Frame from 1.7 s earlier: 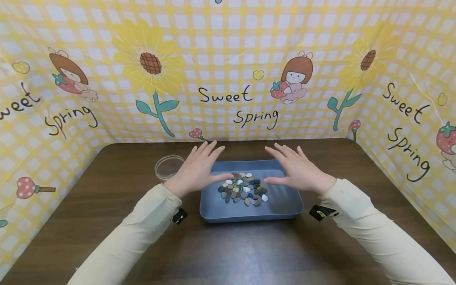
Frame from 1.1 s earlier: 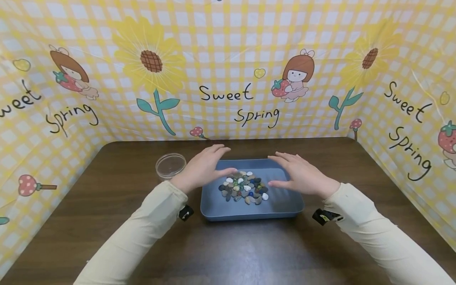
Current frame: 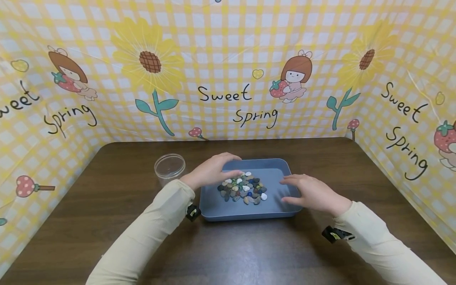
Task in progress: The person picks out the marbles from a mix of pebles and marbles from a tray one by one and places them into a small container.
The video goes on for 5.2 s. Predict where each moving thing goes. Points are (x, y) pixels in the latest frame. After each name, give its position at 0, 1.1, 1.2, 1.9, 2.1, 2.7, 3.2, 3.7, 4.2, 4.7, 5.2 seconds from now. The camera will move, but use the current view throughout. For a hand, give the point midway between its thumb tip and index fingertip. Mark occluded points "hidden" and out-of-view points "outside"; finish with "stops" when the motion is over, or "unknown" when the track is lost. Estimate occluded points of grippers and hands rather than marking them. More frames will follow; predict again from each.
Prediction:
left hand: (234, 166) (237, 164) (237, 163) (241, 167) (242, 170) (245, 177) stops
right hand: (273, 191) (279, 201) stops

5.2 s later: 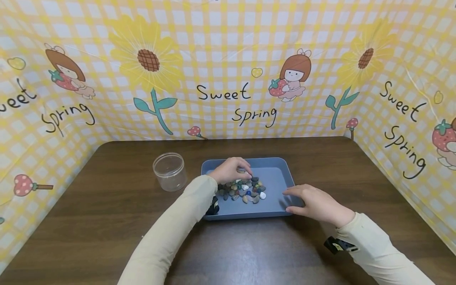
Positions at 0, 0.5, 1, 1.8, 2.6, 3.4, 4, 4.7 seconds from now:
dark glass marble: (252, 177) (250, 173) (248, 169) (243, 163) (235, 160) (217, 155) (202, 150) (182, 152)
left hand: (243, 176) (241, 174) (239, 170) (235, 165) (227, 161) (209, 155) (194, 151) (175, 151)

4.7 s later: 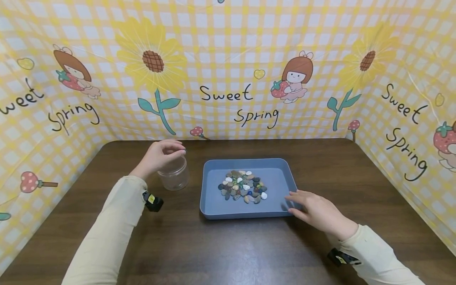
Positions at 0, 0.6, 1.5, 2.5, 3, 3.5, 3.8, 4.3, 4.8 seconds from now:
dark glass marble: (185, 151) (175, 154) (175, 159) (177, 183) hidden hidden hidden hidden hidden
left hand: (178, 151) (168, 153) (167, 160) (184, 148) (204, 147) (218, 153) (222, 158) (225, 171) (225, 177)

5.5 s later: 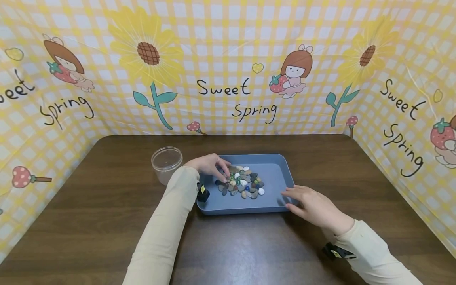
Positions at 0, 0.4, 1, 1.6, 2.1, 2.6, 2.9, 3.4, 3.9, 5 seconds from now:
greenish glass marble: hidden hidden (225, 182) (224, 182) (225, 182) (229, 180) (230, 173) (230, 168) (228, 164) (224, 161)
left hand: (221, 178) (218, 180) (217, 182) (217, 182) (217, 182) (221, 178) (222, 174) (222, 168) (220, 165) (215, 161)

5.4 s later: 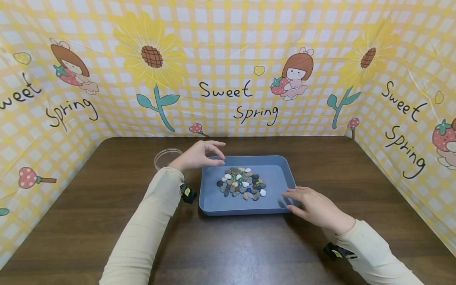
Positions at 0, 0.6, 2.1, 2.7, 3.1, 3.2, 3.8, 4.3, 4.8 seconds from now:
greenish glass marble: (224, 162) (216, 159) (182, 153) (178, 156) (180, 157) hidden hidden hidden hidden
left hand: (216, 162) (208, 160) (175, 154) (171, 155) (172, 158) (173, 159) (175, 156) (189, 153) (202, 152)

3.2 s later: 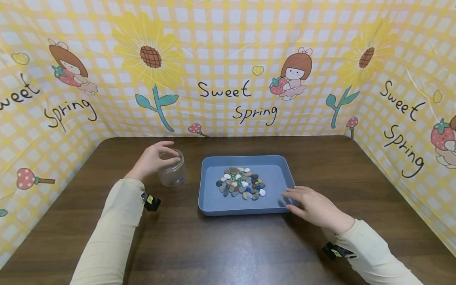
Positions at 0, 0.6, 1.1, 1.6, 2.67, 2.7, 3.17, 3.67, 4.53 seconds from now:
left hand: (172, 159) (174, 156) (188, 153) (201, 152) (223, 155) (224, 155) (228, 163) (228, 171) (224, 184)

